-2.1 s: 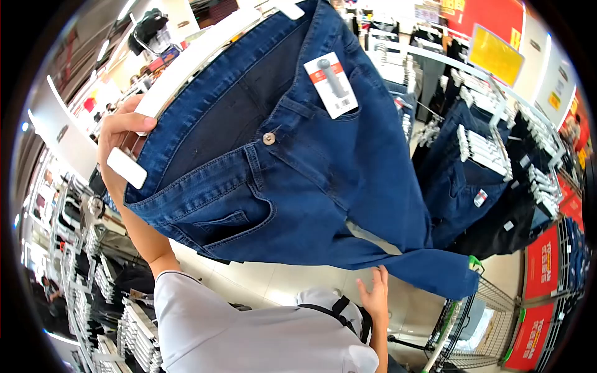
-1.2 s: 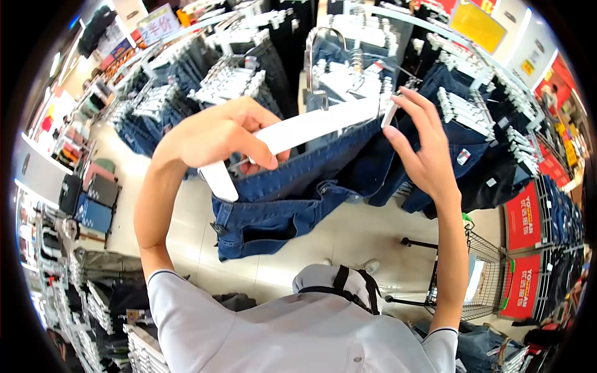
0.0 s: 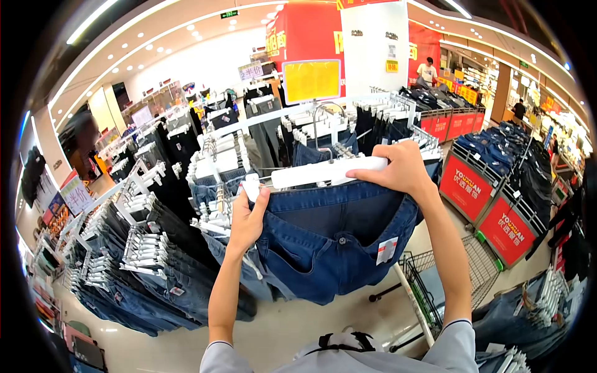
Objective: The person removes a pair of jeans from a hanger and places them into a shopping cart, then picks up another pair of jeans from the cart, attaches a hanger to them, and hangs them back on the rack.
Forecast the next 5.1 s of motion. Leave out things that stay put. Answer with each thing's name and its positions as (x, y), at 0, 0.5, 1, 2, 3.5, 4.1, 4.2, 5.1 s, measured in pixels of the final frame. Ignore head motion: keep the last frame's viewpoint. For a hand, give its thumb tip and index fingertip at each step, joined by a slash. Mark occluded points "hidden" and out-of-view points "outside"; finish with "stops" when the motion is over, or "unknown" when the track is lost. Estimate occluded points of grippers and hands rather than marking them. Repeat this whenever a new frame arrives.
dark blue jeans: (331, 242) (365, 219) (361, 225) (351, 226) (374, 234) (370, 229) (364, 230) (363, 231)
white clip hanger: (326, 172) (362, 165) (355, 179) (351, 186) (386, 194) (386, 195) (383, 197) (386, 192)
left hand: (264, 185)/(269, 187) (305, 170)/(307, 175) (298, 189)/(302, 195) (300, 199)/(304, 200) (346, 204)/(340, 194) (345, 199)/(340, 196) (342, 197)/(338, 194) (346, 205)/(343, 200)
right hand: (354, 174)/(380, 162) (382, 167)/(404, 162) (374, 175)/(396, 171) (373, 159)/(388, 171) (333, 188)/(345, 193) (348, 170)/(356, 180) (354, 168)/(353, 187) (371, 169)/(370, 177)

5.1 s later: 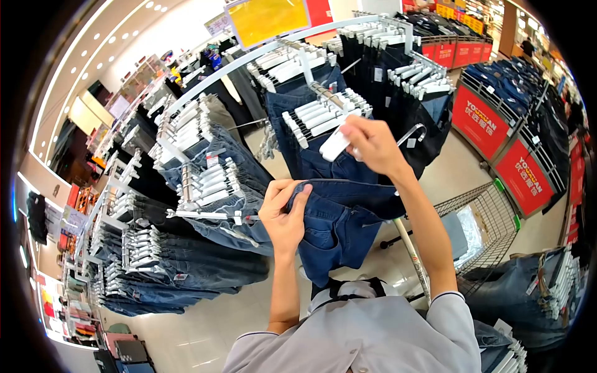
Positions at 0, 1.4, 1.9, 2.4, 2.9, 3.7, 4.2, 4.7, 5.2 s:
dark blue jeans: (336, 222) (355, 237) (344, 239) (343, 238) (344, 253) (299, 249) (301, 253) (314, 254) (323, 247)
white clip hanger: (368, 160) (326, 190) (326, 194) (330, 205) (352, 198) (351, 224) (334, 209) (348, 212) (342, 208)
left hand: (309, 185)/(303, 178) (323, 181)/(331, 174) (323, 189)/(329, 180) (339, 198)/(339, 184) (325, 215)/(310, 208) (287, 197)/(277, 214) (298, 204)/(286, 214) (304, 193)/(297, 201) (319, 208)/(311, 207)
right hand: (340, 126)/(342, 138) (374, 152)/(369, 179) (377, 148)/(369, 178) (364, 157)/(359, 189) (371, 133)/(363, 142) (320, 196)/(329, 194) (307, 208)/(316, 196) (307, 216)/(316, 200) (340, 190)/(336, 180)

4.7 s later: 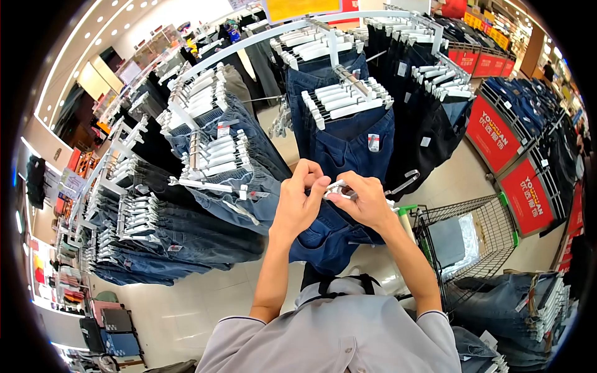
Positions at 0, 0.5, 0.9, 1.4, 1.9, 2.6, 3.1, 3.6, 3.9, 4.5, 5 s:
dark blue jeans: (328, 238) (326, 234) (316, 224) (311, 226) (313, 225) (318, 220) (359, 230) (345, 229) (342, 228) (345, 237) (350, 240)
white clip hanger: (368, 198) (363, 193) (360, 178) (354, 175) (315, 165) (317, 162) (322, 176) (329, 177) (320, 178) (297, 190) (305, 203)
left hand: (327, 172)/(316, 180) (338, 190)/(329, 188) (288, 171)/(298, 176) (258, 172)/(278, 173) (222, 173)/(245, 178) (224, 172)/(248, 179) (342, 180)/(343, 159) (346, 180)/(353, 172) (337, 175)/(341, 166) (355, 190)/(354, 173) (372, 201)/(370, 183)
right hand: (325, 196)/(337, 181) (364, 174)/(361, 163) (397, 206)/(405, 181) (364, 183)/(360, 173) (386, 190)/(381, 177) (381, 177)/(381, 172) (340, 186)/(340, 176) (349, 189)/(351, 179) (359, 188)/(359, 171) (368, 187)/(375, 183) (382, 193)/(368, 175)

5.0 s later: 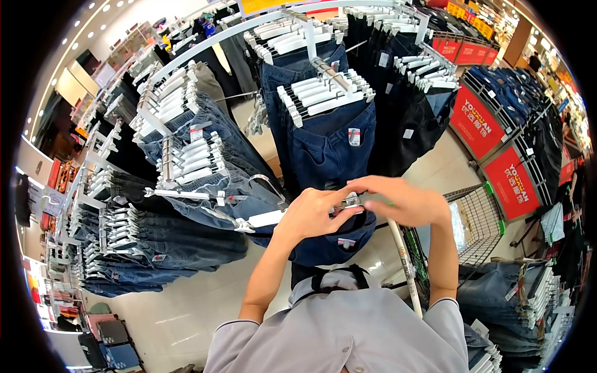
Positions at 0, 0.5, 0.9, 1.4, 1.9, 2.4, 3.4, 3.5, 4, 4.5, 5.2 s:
dark blue jeans: (334, 242) (344, 235) (318, 192) (360, 152) (362, 155) (343, 162) stops
white clip hanger: (285, 215) (310, 204) (333, 147) (344, 104) (341, 106) (347, 111) (341, 115) stops
shopping cart with green trim: (459, 228) (459, 228) (459, 228) (459, 228) (459, 228) (448, 233) (438, 239) (435, 240) (411, 265) (369, 286) (314, 305)
left hand: (356, 210)/(353, 190) (379, 186)/(378, 171) (390, 149)/(390, 137) (321, 115)/(316, 108) (322, 115)/(319, 117) (321, 122)/(320, 124) (314, 228)/(314, 209) (311, 240)/(309, 222) (332, 273)/(335, 257) (282, 313)/(287, 297) (239, 328)/(241, 316)
right hand: (367, 203)/(351, 184) (318, 174)/(324, 173) (339, 112)/(340, 106) (350, 74)/(352, 74) (349, 76)/(352, 79) (413, 224)/(420, 230) (369, 263)/(376, 270) (363, 267)/(369, 273) (327, 296)/(335, 295) (290, 317)/(297, 317) (252, 335)/(261, 336)

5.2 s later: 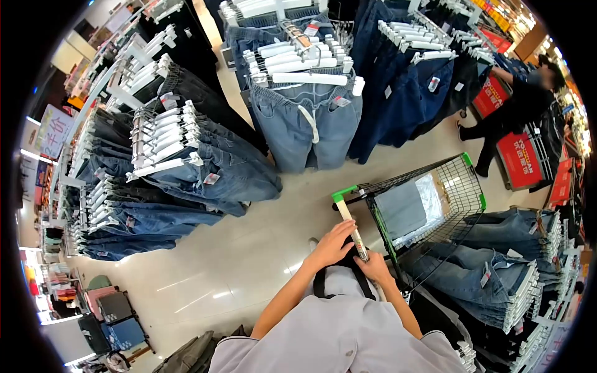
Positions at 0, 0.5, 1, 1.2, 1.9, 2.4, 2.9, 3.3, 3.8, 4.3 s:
shopping cart with green trim: (420, 210) (443, 191) (441, 176) (439, 177) (438, 182) (394, 238) stops
light blue drawstring jeans: (401, 210) (401, 210) (401, 210) (398, 209) (398, 208) (403, 209) (418, 239) (237, 294) (315, 227) (318, 247)
left hand: (352, 243)/(356, 225) (365, 220)/(365, 214) (367, 217)/(364, 213) (365, 220)/(360, 215) (362, 228)/(353, 228) (333, 252)/(338, 240) (305, 250)/(309, 229) (307, 252)/(315, 228) (289, 215)/(298, 208) (299, 233)/(314, 228)
right hand: (357, 255)/(364, 256) (402, 228)/(394, 234) (399, 219)/(398, 226) (398, 220)/(401, 232) (394, 217)/(390, 220) (445, 209)/(440, 204) (545, 279)/(553, 230) (108, 330)/(125, 311) (263, 271)/(259, 262) (373, 233)/(356, 241)

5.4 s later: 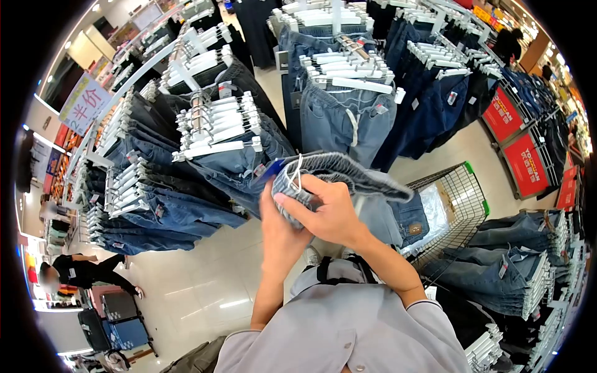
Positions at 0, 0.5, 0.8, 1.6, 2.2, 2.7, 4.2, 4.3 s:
light blue drawstring jeans: (340, 186) (291, 197) (266, 198) (160, 278) (111, 306) (200, 240) (335, 152) (335, 152)
left hand: (309, 208)/(280, 178) (252, 169)/(247, 158) (208, 160)/(198, 148) unknown
right hand: (284, 198)/(285, 191) (333, 193)/(336, 162) (329, 179)/(337, 162) (170, 301)/(135, 272) (157, 331)/(133, 305) (224, 233)/(226, 224) (382, 137)/(382, 129) (386, 150)/(384, 143)

